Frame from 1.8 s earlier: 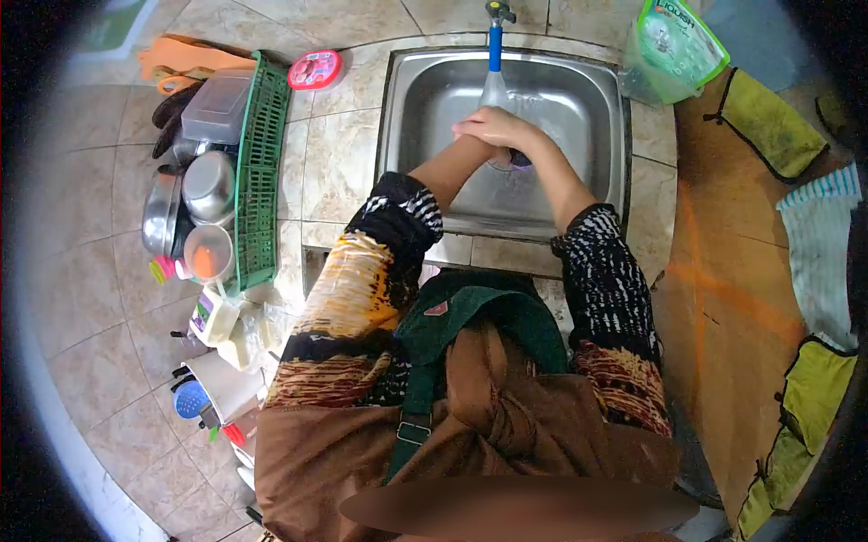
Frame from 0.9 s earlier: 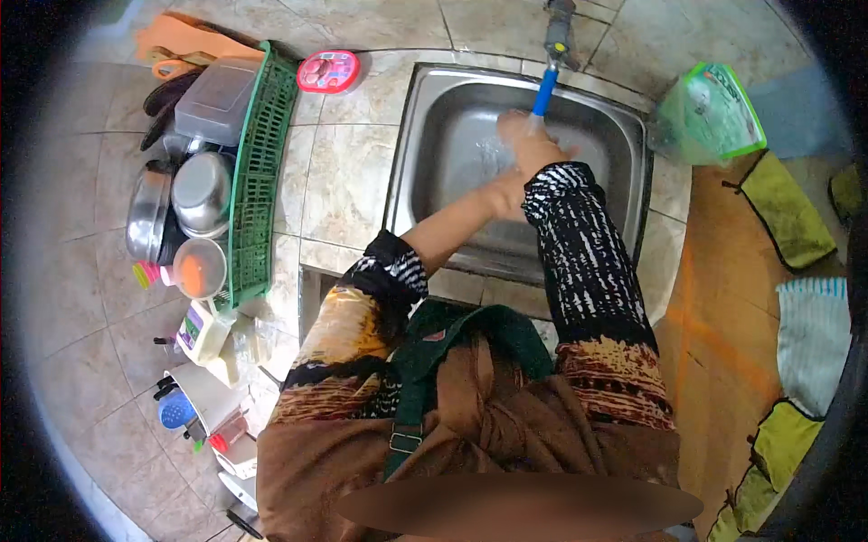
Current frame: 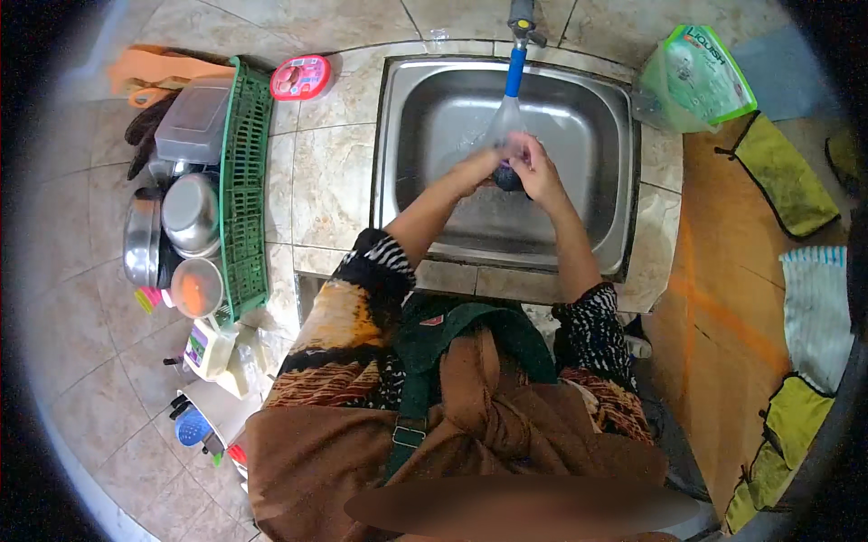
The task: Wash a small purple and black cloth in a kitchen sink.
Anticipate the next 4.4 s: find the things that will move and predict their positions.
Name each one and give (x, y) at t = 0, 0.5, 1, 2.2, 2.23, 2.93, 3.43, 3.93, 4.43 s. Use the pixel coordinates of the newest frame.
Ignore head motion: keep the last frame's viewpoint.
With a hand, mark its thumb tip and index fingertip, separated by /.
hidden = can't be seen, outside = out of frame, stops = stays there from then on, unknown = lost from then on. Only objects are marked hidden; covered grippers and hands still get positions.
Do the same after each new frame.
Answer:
purple and black cloth: (509, 175) (475, 170) (485, 155) (474, 168) (458, 170) (446, 160) (468, 168) (476, 155) (483, 144)
left hand: (512, 151)/(517, 153) (445, 121)/(444, 138) (452, 121)/(449, 141) (484, 179)/(487, 181) (477, 183)/(478, 186) (484, 197)/(479, 209) (457, 178)/(438, 159) (447, 134)/(434, 127) (443, 103)/(456, 94)
right hand: (508, 159)/(511, 139) (496, 177)/(505, 155) (504, 158)/(509, 139) (474, 153)/(462, 152) (462, 154)/(454, 156) (437, 161)/(451, 163) (489, 134)/(481, 137) (510, 148)/(511, 135) (518, 140)/(514, 124)

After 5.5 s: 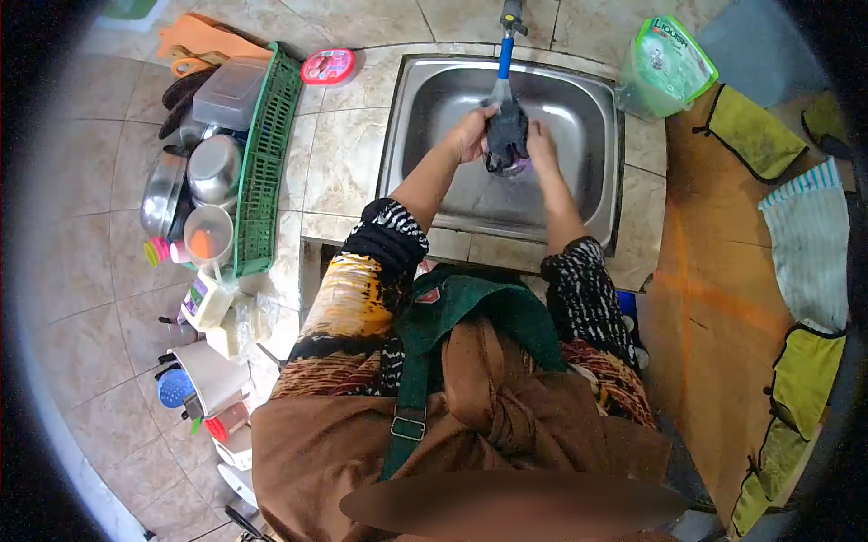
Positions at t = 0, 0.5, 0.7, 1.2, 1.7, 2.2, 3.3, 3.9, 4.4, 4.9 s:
purple and black cloth: (507, 138) (492, 130) (486, 127) (493, 135) (499, 142) (519, 149) (471, 172) (501, 171) (482, 187) (480, 173)
left hand: (502, 110)/(513, 117) (452, 98)/(441, 108) (449, 93)/(445, 102) (485, 125)/(501, 130) (472, 107)/(488, 114) (467, 141)/(474, 150) (465, 161)/(490, 165) (504, 160)/(502, 153) (475, 161)/(498, 167) (494, 174)/(497, 183)
right hand: (526, 121)/(529, 118) (523, 94)/(522, 94) (515, 105)/(522, 99) (481, 121)/(484, 124) (530, 127)/(528, 131) (486, 137)/(496, 140) (437, 190)/(445, 189) (511, 140)/(496, 148) (483, 155)/(485, 160) (472, 145)/(461, 157)

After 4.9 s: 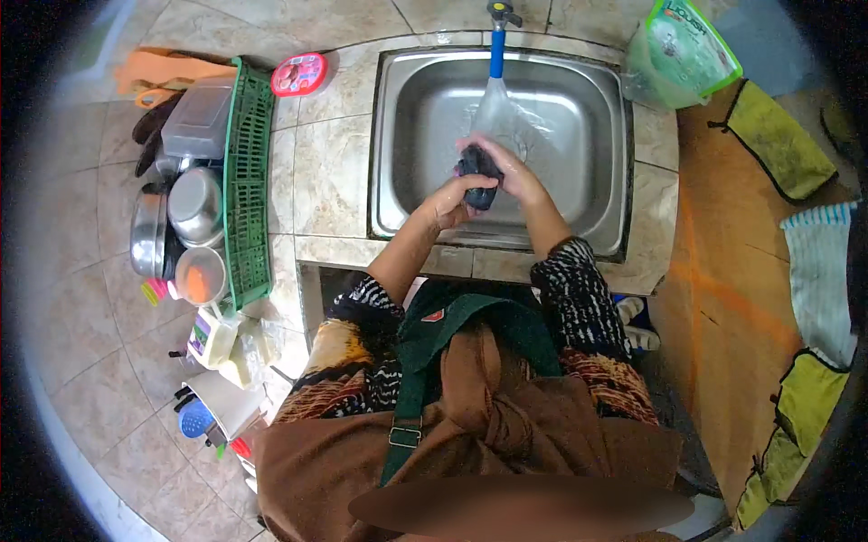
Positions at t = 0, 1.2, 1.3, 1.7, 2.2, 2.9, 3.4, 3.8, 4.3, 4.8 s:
purple and black cloth: (479, 176) (454, 159) (443, 147) (446, 152) (497, 148) (486, 120) (488, 145) (502, 147) (490, 149) (475, 160)
left hand: (494, 179)/(497, 187) (476, 173)/(472, 184) (463, 176)/(457, 182) (450, 159)/(458, 155) (466, 133)/(458, 126) (426, 123)/(426, 122) (472, 112)/(508, 129) (515, 144)/(526, 146) (488, 141)/(503, 140) (501, 182)/(489, 191)
right hand: (468, 145)/(457, 156) (430, 137)/(436, 146) (449, 116)/(439, 125) (474, 127)/(464, 117) (495, 123)/(492, 113) (482, 107)/(497, 94) (486, 127)/(492, 127) (483, 104)/(486, 117) (487, 115)/(481, 120) (444, 136)/(462, 149)

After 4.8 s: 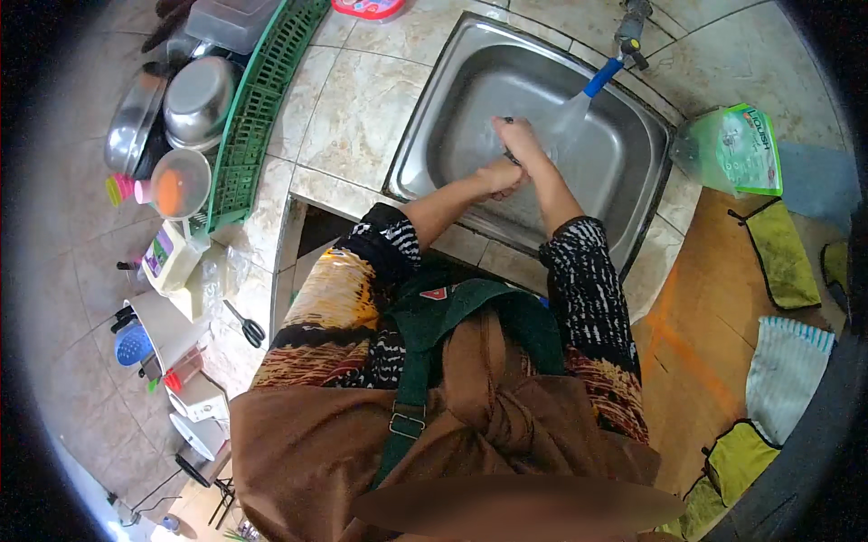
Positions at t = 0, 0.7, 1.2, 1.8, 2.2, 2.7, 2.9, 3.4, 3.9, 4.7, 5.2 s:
purple and black cloth: (511, 152) (513, 136) (554, 141) (552, 132) (553, 152) (553, 154) (533, 139) (526, 140) (535, 128) (562, 136) (536, 123)
left hand: (529, 182)/(514, 186) (508, 169)/(511, 139) (547, 145)/(535, 127) (543, 127)/(548, 135) (510, 108)/(523, 123) (549, 132)/(545, 122) (525, 118)/(528, 119) (553, 103)/(552, 110) (541, 90)/(536, 88) (553, 99)/(558, 105) (514, 110)/(534, 145)
right hand: (492, 117)/(500, 136) (556, 118)/(539, 112) (579, 127)/(571, 123) (564, 118)/(570, 112) (592, 149)/(586, 139) (562, 132)/(556, 116) (548, 143)/(535, 123) (538, 145)/(545, 135) (567, 128)/(564, 122) (591, 136)/(598, 116) (535, 112)/(537, 110)

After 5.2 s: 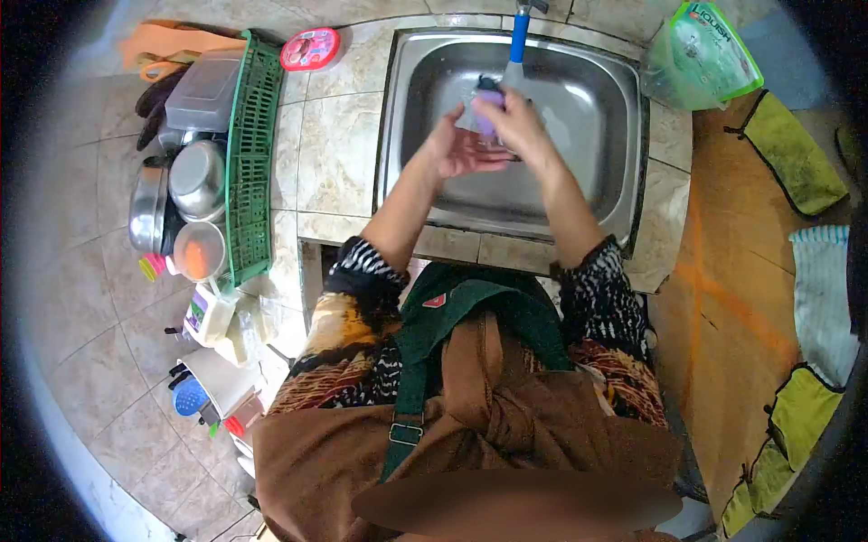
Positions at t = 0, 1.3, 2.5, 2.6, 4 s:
purple and black cloth: (487, 110) (472, 131) hidden hidden (414, 146)
left hand: (466, 105)/(501, 131) (498, 160)/(494, 165) (494, 166)/(489, 173) (493, 166)/(491, 172) (413, 138)/(429, 150)
right hand: (479, 99)/(485, 97) (455, 115)/(458, 120) (452, 125)/(454, 127) (452, 125)/(453, 126) (522, 5)/(523, 9)

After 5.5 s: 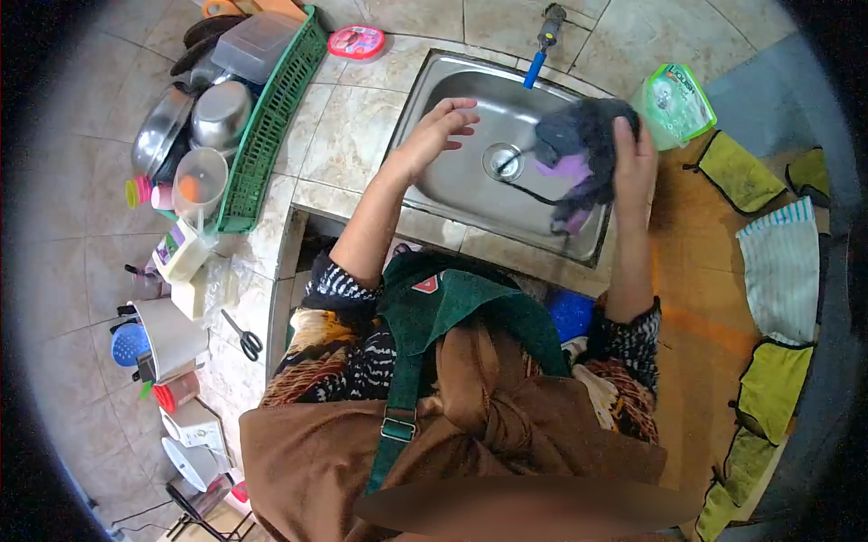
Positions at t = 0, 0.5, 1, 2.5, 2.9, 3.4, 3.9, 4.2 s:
purple and black cloth: (582, 153) (624, 156) (613, 154) (337, 117) (402, 84) (426, 102) (503, 98) (476, 54)
left hand: (466, 114)/(478, 111) (411, 133)/(397, 150) (412, 146)/(427, 112) (288, 93)/(301, 82) (344, 27)/(359, 31) (415, 19)/(444, 24) (379, 89)/(396, 66) (403, 90)/(410, 76)
right hand: (588, 129)/(587, 124) (627, 139)/(635, 137) (670, 139)/(679, 138) (389, 85)/(367, 56) (495, 36)/(494, 34) (447, 59)/(448, 33) (504, 50)/(510, 58) (536, 37)/(527, 23)

